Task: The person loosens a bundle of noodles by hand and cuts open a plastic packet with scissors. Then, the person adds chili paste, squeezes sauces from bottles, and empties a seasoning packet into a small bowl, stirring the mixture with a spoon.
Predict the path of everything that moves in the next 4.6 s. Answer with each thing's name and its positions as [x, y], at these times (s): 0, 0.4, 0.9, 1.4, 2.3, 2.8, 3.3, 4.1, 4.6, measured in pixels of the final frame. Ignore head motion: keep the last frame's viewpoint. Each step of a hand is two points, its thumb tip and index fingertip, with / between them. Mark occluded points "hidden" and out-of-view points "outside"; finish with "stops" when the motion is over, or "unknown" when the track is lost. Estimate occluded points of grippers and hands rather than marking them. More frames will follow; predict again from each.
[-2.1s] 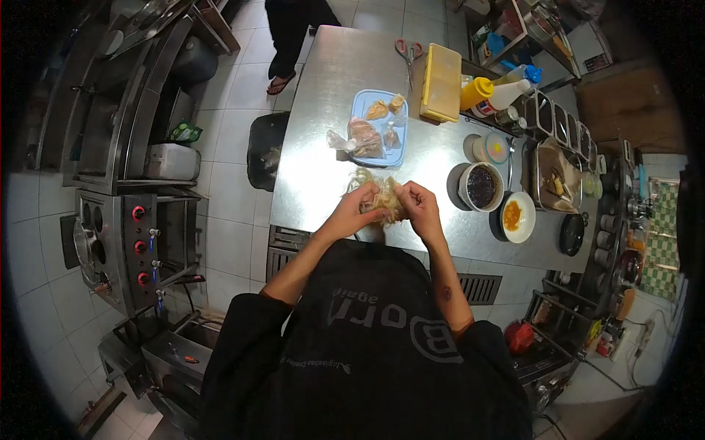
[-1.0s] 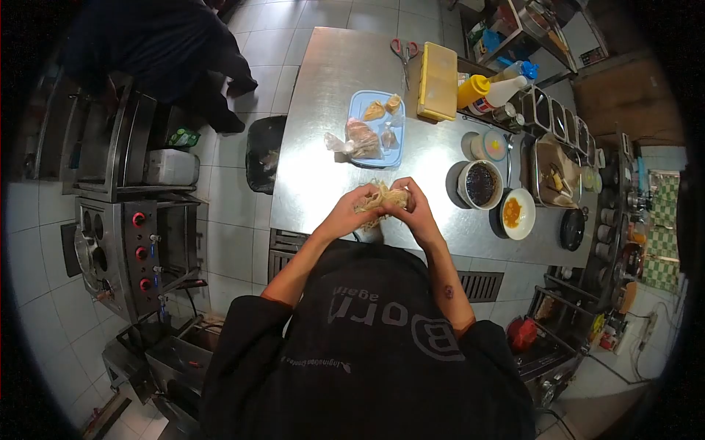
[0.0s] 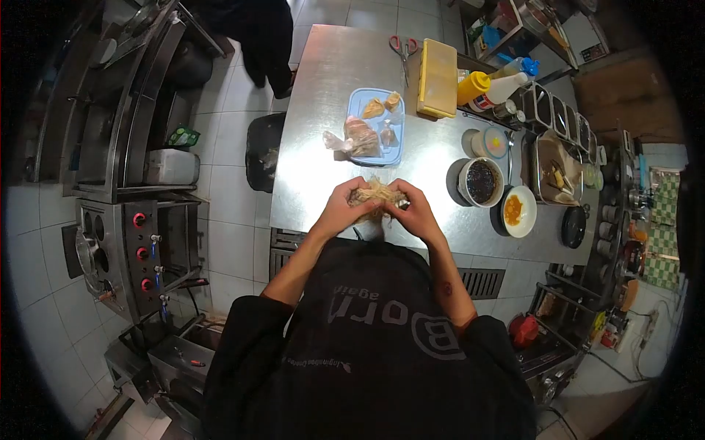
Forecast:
left hand: [374, 200]/[373, 196] [362, 193]/[367, 190] [368, 213]/[367, 198] [359, 201]/[359, 198] [359, 196]/[361, 189] [362, 205]/[361, 198] [358, 206]/[357, 199] [379, 202]/[378, 190] [384, 208]/[384, 199]
right hand: [381, 202]/[385, 189] [389, 195]/[392, 190] [383, 212]/[384, 195] [382, 207]/[385, 200] [394, 210]/[396, 201] [396, 189]/[399, 185] [399, 190]/[407, 191] [386, 202]/[384, 195] [389, 201]/[388, 192]

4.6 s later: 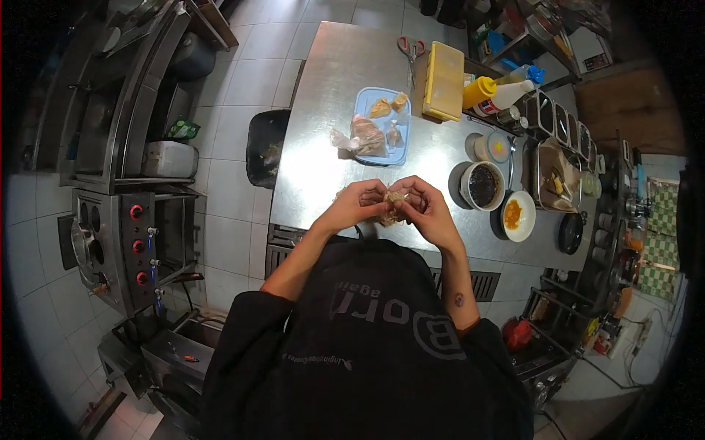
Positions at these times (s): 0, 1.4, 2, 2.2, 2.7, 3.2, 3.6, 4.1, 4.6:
bundle of yellow noodles: [389, 206] [382, 200] [382, 197] [373, 202] [376, 201] [378, 199] [375, 199] [379, 201] [384, 211]
left hand: [390, 208]/[390, 199] [392, 214]/[395, 189] [361, 197]/[359, 176] [346, 208]/[349, 192] [357, 189]/[360, 185] [365, 202]/[370, 189] [355, 200]/[358, 190] [363, 186]/[363, 185] [371, 202]/[370, 188]
right hand: [396, 201]/[396, 192] [393, 205]/[392, 202] [408, 199]/[413, 201] [398, 206]/[394, 188] [383, 196]/[382, 195] [387, 202]/[396, 201] [398, 198]/[412, 198] [387, 205]/[391, 188] [392, 202]/[398, 195]

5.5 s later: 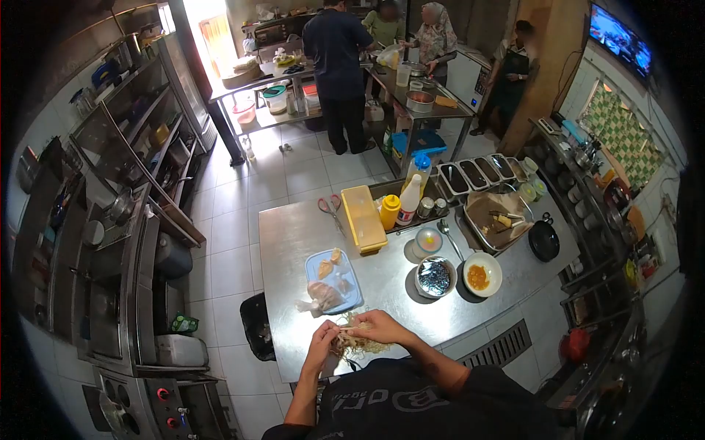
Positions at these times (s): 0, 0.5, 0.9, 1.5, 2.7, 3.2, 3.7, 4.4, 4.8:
left hand: [340, 330]/[340, 330] [347, 331]/[350, 330] [349, 335]/[343, 329] [349, 340]/[348, 328] [346, 336]/[345, 329] [327, 324]/[336, 329] [343, 328]/[345, 329] [346, 350]/[337, 337] [339, 337]/[336, 329]

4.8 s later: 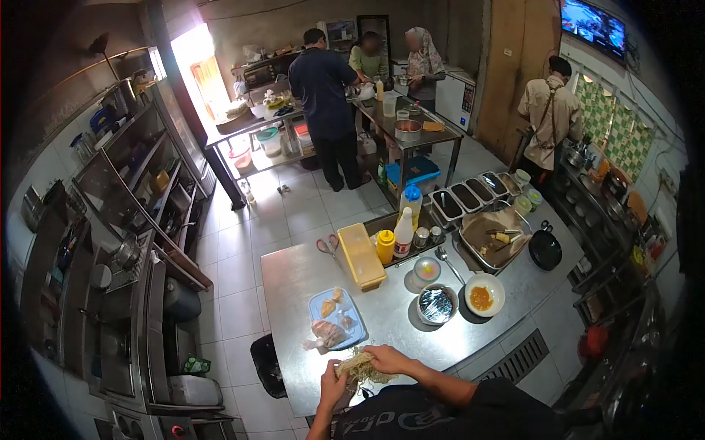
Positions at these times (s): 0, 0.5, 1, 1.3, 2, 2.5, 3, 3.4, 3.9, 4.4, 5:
right hand: [372, 361]/[363, 353] [358, 368]/[356, 359] [364, 359]/[359, 350] [361, 369]/[355, 359] [363, 365]/[363, 360] [358, 369]/[362, 362] [359, 360]/[360, 353] [358, 366]/[356, 361] [360, 363]/[360, 357] [363, 363]/[362, 359] [373, 367]/[373, 353]

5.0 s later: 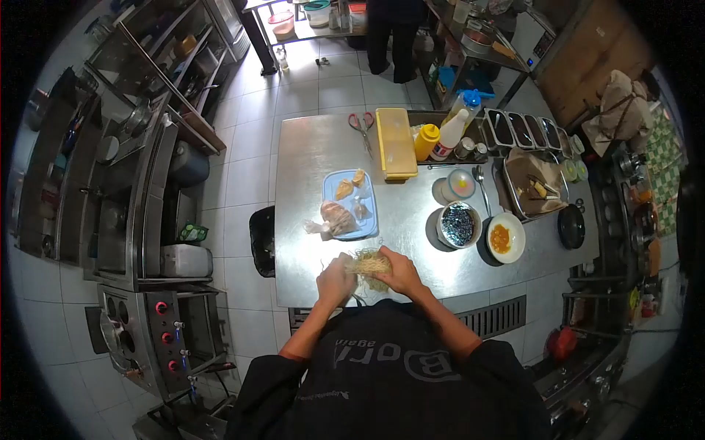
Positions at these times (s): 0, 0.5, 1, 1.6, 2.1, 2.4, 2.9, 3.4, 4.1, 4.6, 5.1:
bundle of yellow noodles: [369, 267] [361, 283] [370, 266] [363, 266] stops
larger yellow dumpling: [344, 190] [344, 190] [344, 190] [344, 190] [338, 188] [343, 183] [435, 279] [513, 367] outside outside hidden
smaller yellow dumpling: [358, 178] [358, 178] [358, 178] [358, 178] [382, 172] [434, 209] outside outside outside hidden hidden
left hand: [351, 275]/[350, 260] [365, 275]/[365, 262] [361, 264]/[362, 263] [339, 237]/[339, 226] [349, 196]/[342, 182] [349, 190]/[345, 181] [405, 233]/[399, 219] [522, 371]/[524, 362] outside [509, 398]/[510, 391] [418, 289]/[418, 281]
right hand: [376, 273]/[380, 257] [373, 269]/[375, 258] [379, 270]/[379, 256] [375, 239]/[373, 230] [369, 172]/[371, 171] [425, 206]/[424, 208] outside outside outside outside [474, 384]/[476, 377]

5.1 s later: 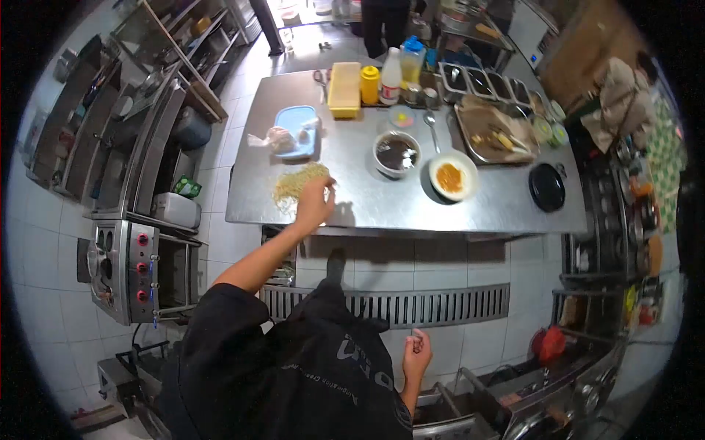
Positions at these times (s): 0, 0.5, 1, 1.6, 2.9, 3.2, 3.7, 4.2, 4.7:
clear plastic packet of pink meat: [280, 140] [279, 150] [285, 213] [281, 220] [273, 216] [294, 212] [353, 187] stops
red-handled scissors: [323, 82] [323, 82] [323, 82] [302, 70] [347, 196] [348, 193] [383, 203] [368, 209] [360, 200]
left hand: [331, 191]/[332, 183] [269, 142]/[264, 147] [274, 210]/[273, 218] [275, 223]/[274, 229] [264, 216]/[263, 221] [284, 211]/[283, 217] [341, 193]/[338, 198] [339, 197]/[337, 206] [340, 191]/[340, 198]
right hand: [411, 339]/[414, 331] [370, 248]/[372, 242] [308, 87]/[312, 86] [306, 78]/[309, 80] [343, 217]/[360, 210] [345, 210]/[363, 201] [387, 218]/[396, 218] [379, 208]/[385, 224] [373, 203]/[367, 218]

